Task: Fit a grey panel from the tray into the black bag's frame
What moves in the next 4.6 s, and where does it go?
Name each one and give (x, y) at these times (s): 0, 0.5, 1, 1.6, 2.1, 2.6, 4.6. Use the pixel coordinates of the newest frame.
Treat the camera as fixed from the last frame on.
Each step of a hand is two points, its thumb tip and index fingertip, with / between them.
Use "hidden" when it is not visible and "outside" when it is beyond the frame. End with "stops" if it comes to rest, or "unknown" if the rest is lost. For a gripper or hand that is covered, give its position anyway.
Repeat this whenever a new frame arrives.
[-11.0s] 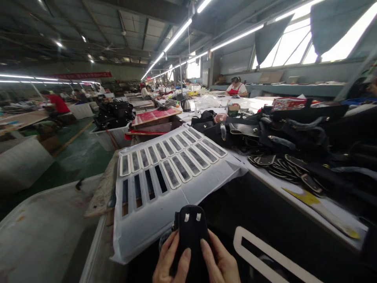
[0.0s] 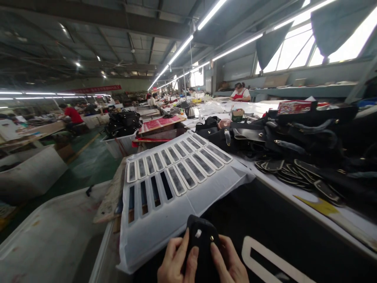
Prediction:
black bag: (202, 253) (203, 257) (203, 261) (199, 265) (201, 266) (203, 261) (226, 280)

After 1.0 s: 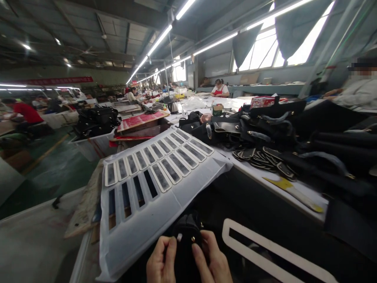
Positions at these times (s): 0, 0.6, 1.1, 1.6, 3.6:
black bag: (187, 252) (183, 255) (186, 256) (187, 251) (208, 263)
right hand: (195, 244)/(192, 240) (196, 253)/(197, 232) (198, 252)/(198, 234) (199, 232)/(196, 218) (214, 258)/(211, 259)

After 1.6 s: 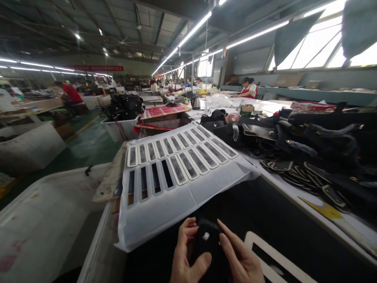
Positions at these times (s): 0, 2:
black bag: (209, 252) (232, 273)
left hand: (206, 253)/(203, 231) outside/(239, 249)
right hand: (222, 236)/(218, 221) (240, 271)/(237, 271)

